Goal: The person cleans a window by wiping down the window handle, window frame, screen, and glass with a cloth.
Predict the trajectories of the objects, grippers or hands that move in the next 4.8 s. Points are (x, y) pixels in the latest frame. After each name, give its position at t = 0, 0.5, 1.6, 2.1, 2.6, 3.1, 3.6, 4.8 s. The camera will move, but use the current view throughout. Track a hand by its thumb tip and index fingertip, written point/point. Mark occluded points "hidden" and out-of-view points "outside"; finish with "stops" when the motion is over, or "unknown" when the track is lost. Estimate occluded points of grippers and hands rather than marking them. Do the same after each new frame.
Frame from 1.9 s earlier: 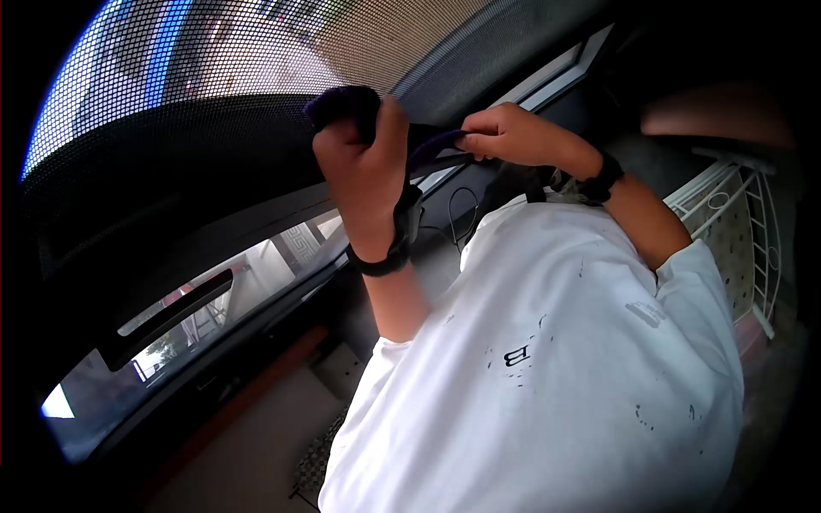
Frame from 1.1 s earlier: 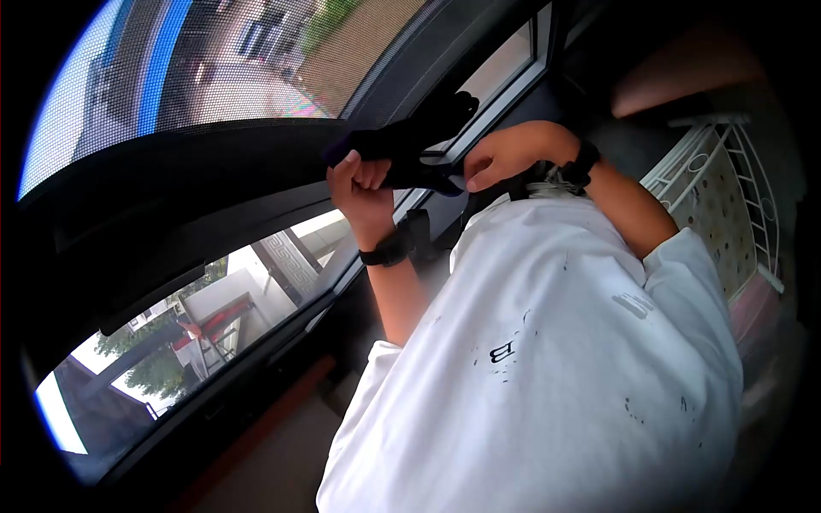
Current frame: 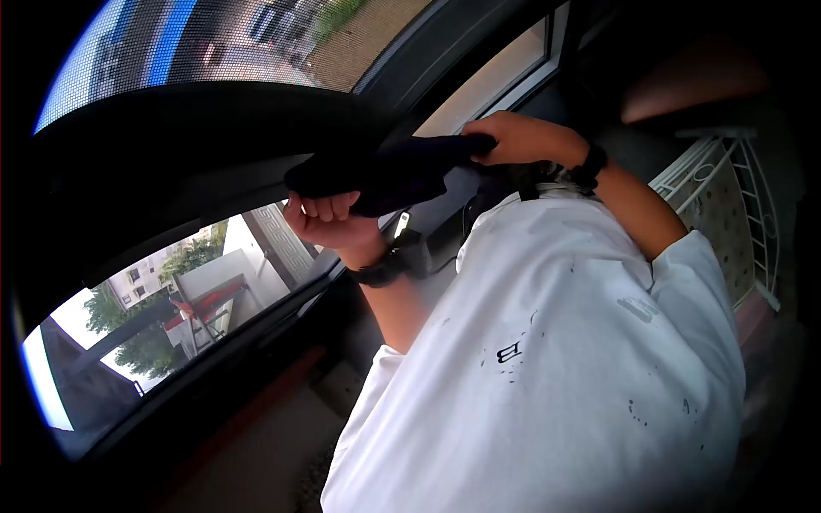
purple cloth: (389, 172) (383, 184) (444, 155) (390, 171) (381, 206) (365, 169) (372, 175) (544, 141)
left hand: (292, 195)/(310, 216) (262, 229)/(286, 239) (384, 185)/(380, 200) (287, 227)/(295, 232) (359, 250)/(371, 229) (294, 202)/(323, 228) (268, 178)/(298, 216) (510, 127)/(490, 155)
right hand: (479, 159)/(469, 150) (490, 168)/(458, 159) (474, 130)/(467, 97) (506, 172)/(490, 148) (433, 206)/(398, 152) (426, 173)/(411, 164) (448, 192)/(398, 167) (565, 136)/(544, 94)

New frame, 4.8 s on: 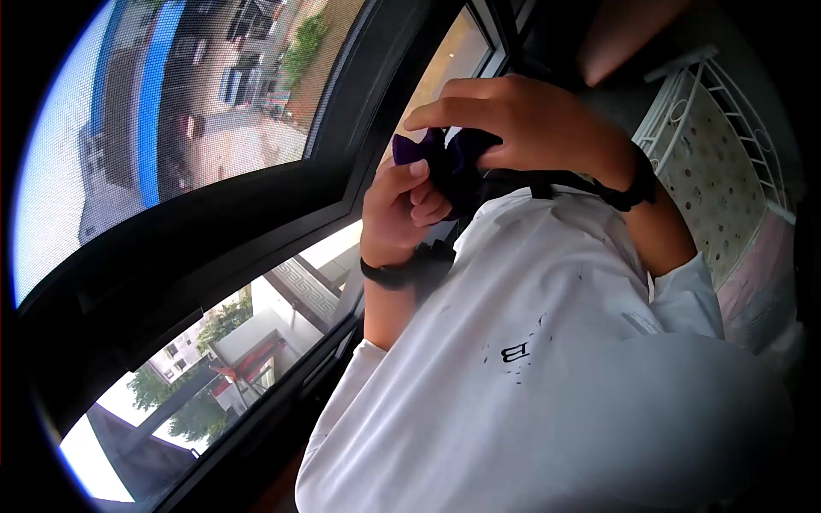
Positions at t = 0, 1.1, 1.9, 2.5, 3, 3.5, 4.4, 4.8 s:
purple cloth: (452, 160) (382, 180) (315, 216) (339, 220) (358, 203) (328, 190) (282, 150) (302, 135)
left hand: (416, 162)/(408, 191) (396, 171)/(400, 192) (312, 218)/(335, 209) (333, 223)/(330, 220) (389, 193)/(375, 182) (343, 212)/(363, 203) (286, 159)/(306, 153) (294, 148)/(321, 136)
right hand: (477, 145)/(431, 121) (367, 153)/(373, 150) (360, 220)/(346, 218) (382, 203)/(357, 173) (377, 195)/(341, 163) (320, 189)/(312, 164) (356, 115)/(335, 98) (359, 163)/(343, 115)

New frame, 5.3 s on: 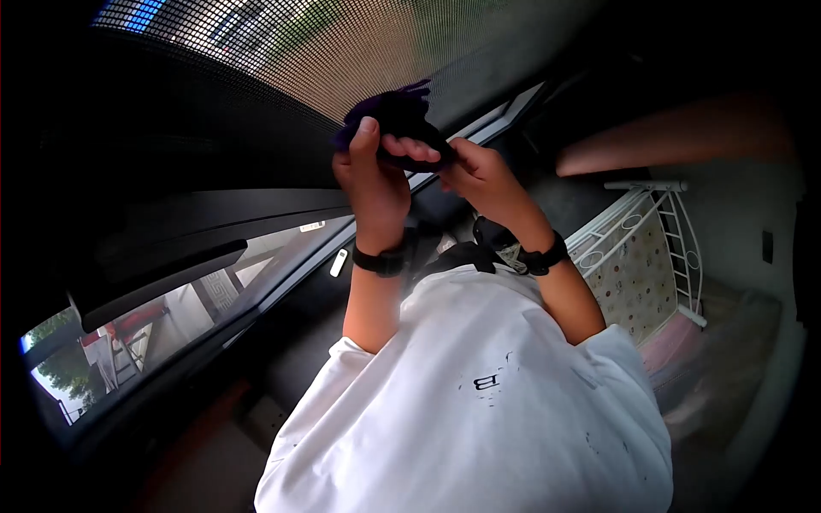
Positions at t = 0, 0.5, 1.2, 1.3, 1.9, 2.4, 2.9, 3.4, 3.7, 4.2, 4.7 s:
purple cloth: (393, 121) (398, 122) (408, 109) (415, 105) (452, 91) (468, 86) (512, 68) (530, 56) (531, 37) (544, 50) (580, 75)
left hand: (367, 125)/(400, 145) (358, 115)/(387, 155) (366, 105)/(398, 146) (374, 97)/(403, 140) (419, 72)/(439, 120) (427, 68)/(448, 111) (480, 51)/(495, 93) (524, 31)/(534, 56) (555, 33)/(562, 55) (571, 53)/(569, 71) (601, 75)/(579, 85)
right hand: (442, 165)/(437, 162) (447, 149)/(451, 144) (482, 161)/(490, 149) (490, 155)/(500, 144) (519, 148)/(532, 140) (546, 143)/(563, 135) (579, 117)/(591, 112) (589, 118)/(598, 115) (597, 115)/(603, 114) (605, 119)/(611, 121) (615, 134)/(617, 140)

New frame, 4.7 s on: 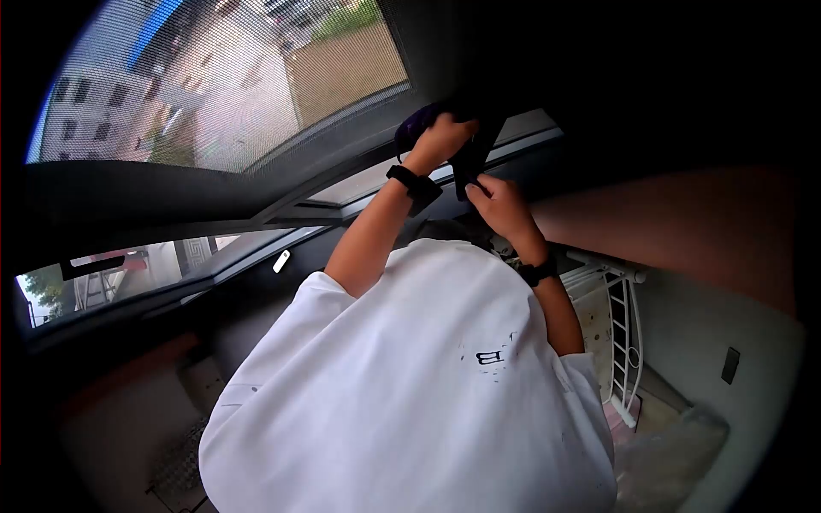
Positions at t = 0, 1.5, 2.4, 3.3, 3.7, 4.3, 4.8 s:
purple cloth: (446, 121) (339, 162) (358, 132) (317, 99) (312, 90) (250, 115) (199, 161)
left hand: (477, 121)/(461, 132) (316, 177)/(324, 140) (337, 155)/(366, 99) (290, 110)/(313, 106) (292, 104)/(306, 107) (233, 127)/(244, 134) (183, 174)/(201, 180)
right hand: (471, 186)/(480, 193) (411, 147)/(382, 131) (467, 113)/(451, 94) (413, 55)/(369, 69) (387, 50)/(345, 65) (261, 122)/(277, 83) (200, 154)/(223, 141)

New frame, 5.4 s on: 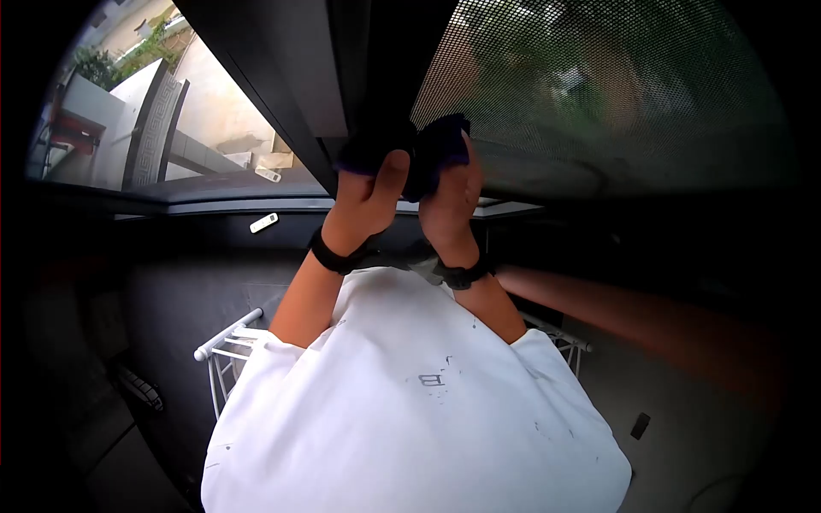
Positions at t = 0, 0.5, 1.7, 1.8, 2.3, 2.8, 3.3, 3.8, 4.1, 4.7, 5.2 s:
purple cloth: (408, 151) (463, 164) (592, 188) (597, 190) (584, 187) (516, 164) (434, 156) (439, 162) (456, 134) (489, 158) (589, 187)
left hand: (395, 156)/(411, 148) (465, 179)/(470, 165) (607, 202)/(599, 202) (613, 202)/(605, 203) (581, 204)/(583, 194) (524, 191)/(531, 163) (423, 168)/(435, 165) (433, 172)/(442, 168) (445, 161)/(458, 146) (452, 145)/(466, 153) (585, 162)/(577, 174)
right hand: (433, 157)/(435, 146) (496, 171)/(475, 155) (609, 200)/(599, 196) (616, 199)/(607, 195) (603, 189)/(588, 191) (545, 167)/(525, 170) (447, 166)/(443, 155) (448, 174)/(449, 173) (483, 142)/(477, 123) (502, 177)/(501, 162) (616, 220)/(619, 198)

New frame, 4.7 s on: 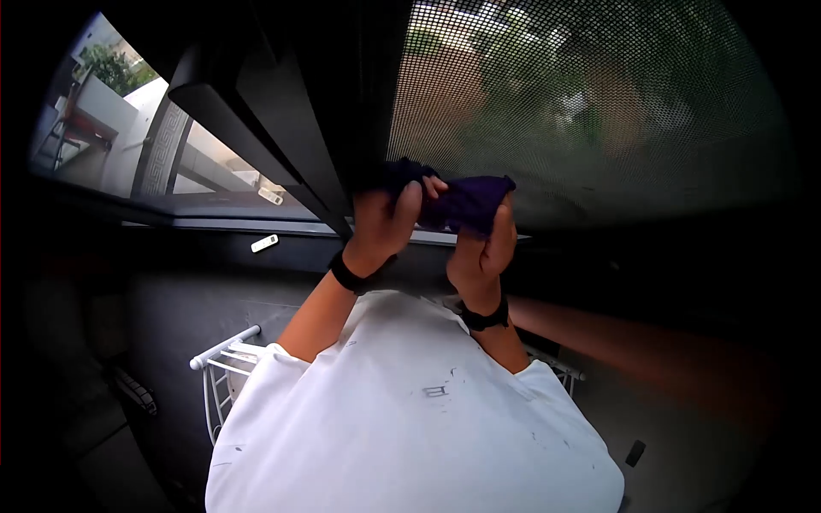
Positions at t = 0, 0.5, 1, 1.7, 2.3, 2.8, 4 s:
purple cloth: (452, 198) (557, 222) (576, 235) (606, 220) (512, 141) (425, 146) (604, 171)
left hand: (417, 185)/(431, 192) (553, 197)/(545, 209) (575, 232)/(556, 234) (594, 210)/(593, 222) (469, 164)/(491, 154) (388, 174)/(404, 170) (582, 170)/(598, 169)
right hand: (463, 216)/(461, 202) (587, 254)/(591, 232) (587, 250)/(581, 240) (622, 218)/(620, 207) (535, 136)/(546, 142) (399, 151)/(417, 159) (611, 178)/(615, 172)

